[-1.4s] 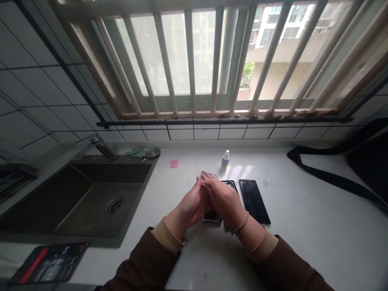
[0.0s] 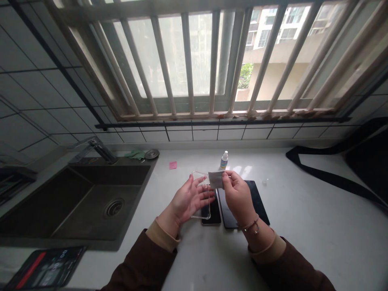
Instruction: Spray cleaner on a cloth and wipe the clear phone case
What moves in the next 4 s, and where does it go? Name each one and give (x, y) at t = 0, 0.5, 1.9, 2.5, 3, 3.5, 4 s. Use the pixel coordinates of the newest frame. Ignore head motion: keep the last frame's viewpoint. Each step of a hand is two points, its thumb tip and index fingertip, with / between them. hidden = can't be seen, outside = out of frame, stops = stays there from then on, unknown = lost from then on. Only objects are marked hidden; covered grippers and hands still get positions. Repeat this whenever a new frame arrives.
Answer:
clear phone case: (201, 196) (199, 194) (195, 190) (191, 186) (209, 191) (203, 197) (186, 185)
gray cleaning cloth: (216, 179) (199, 190) (200, 189) (213, 184) (216, 185) (205, 194) (192, 208)
left hand: (193, 174)/(208, 177) (194, 175)/(208, 177) (187, 173)/(200, 172) (181, 170)/(193, 166) (212, 192)/(206, 168) (190, 179)/(203, 168) (174, 167)/(186, 160)
right hand: (223, 175)/(218, 177) (201, 197)/(193, 195) (205, 196)/(196, 193) (220, 176)/(217, 179) (222, 178)/(217, 178) (212, 197)/(205, 191) (199, 207)/(193, 210)

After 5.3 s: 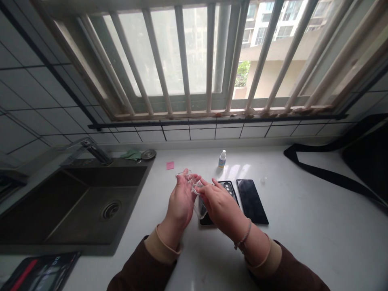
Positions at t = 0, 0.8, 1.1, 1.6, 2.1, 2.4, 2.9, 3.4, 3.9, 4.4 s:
clear phone case: (192, 194) (201, 199) (191, 194) (179, 188) (195, 228) (186, 214) (185, 186) (180, 186) (188, 192) (204, 207)
gray cleaning cloth: (199, 195) (224, 173) (203, 184) (210, 185) (206, 188) (211, 183) (209, 187) (207, 190) (208, 187) (213, 181)
left hand: (178, 175)/(188, 169) (190, 175)/(207, 178) (181, 174)/(193, 172) (166, 171)/(179, 166) (203, 190)/(215, 209) (192, 180)/(204, 189) (169, 169)/(180, 163) (183, 181)/(174, 174) (182, 174)/(189, 174) (203, 183)/(205, 186)
right hand: (205, 195)/(196, 195) (232, 171)/(229, 171) (210, 187)/(206, 187) (218, 178)/(216, 179) (215, 180)/(212, 183) (219, 176)/(216, 178) (215, 178)/(212, 181) (211, 182)/(209, 185) (218, 180)/(214, 181) (221, 181)/(218, 179)

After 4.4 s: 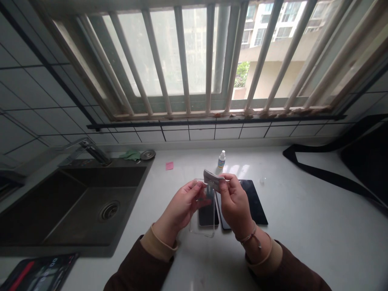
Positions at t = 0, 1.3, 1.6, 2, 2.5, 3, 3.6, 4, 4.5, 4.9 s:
clear phone case: (203, 208) (205, 210) (187, 190) (186, 190) (200, 204) (189, 194) (197, 204) (184, 191) (187, 187) (193, 188)
gray cleaning cloth: (212, 181) (203, 185) (182, 211) (199, 210) (205, 181) (186, 211) (209, 178) (191, 217) (194, 212) (194, 219)
left hand: (203, 183)/(204, 186) (199, 182)/(212, 180) (178, 172)/(188, 167) (176, 174)/(191, 173) (196, 181)/(212, 186) (182, 178)/(197, 178) (193, 178)/(210, 184) (178, 174)/(192, 174) (183, 178)/(187, 175) (193, 179)/(197, 183)
right hand: (220, 181)/(217, 179) (212, 189)/(205, 181) (192, 217)/(179, 208) (208, 194)/(203, 197) (212, 187)/(206, 180) (197, 214)/(192, 217) (217, 184)/(211, 179) (202, 212)/(194, 215) (203, 202)/(199, 206) (203, 206)/(200, 212)

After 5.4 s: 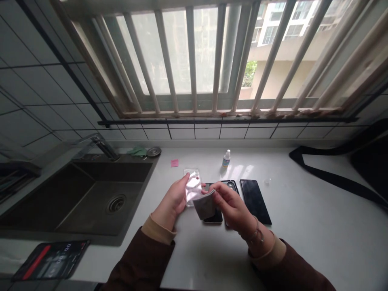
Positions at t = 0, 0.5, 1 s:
clear phone case: (193, 188) (182, 195) (184, 199)
gray cleaning cloth: (205, 205) (216, 190) (217, 185)
left hand: (190, 174)/(199, 180) (180, 183)/(179, 184) (177, 188)/(176, 188)
right hand: (213, 193)/(208, 197) (226, 178)/(222, 179) (226, 175)/(222, 177)

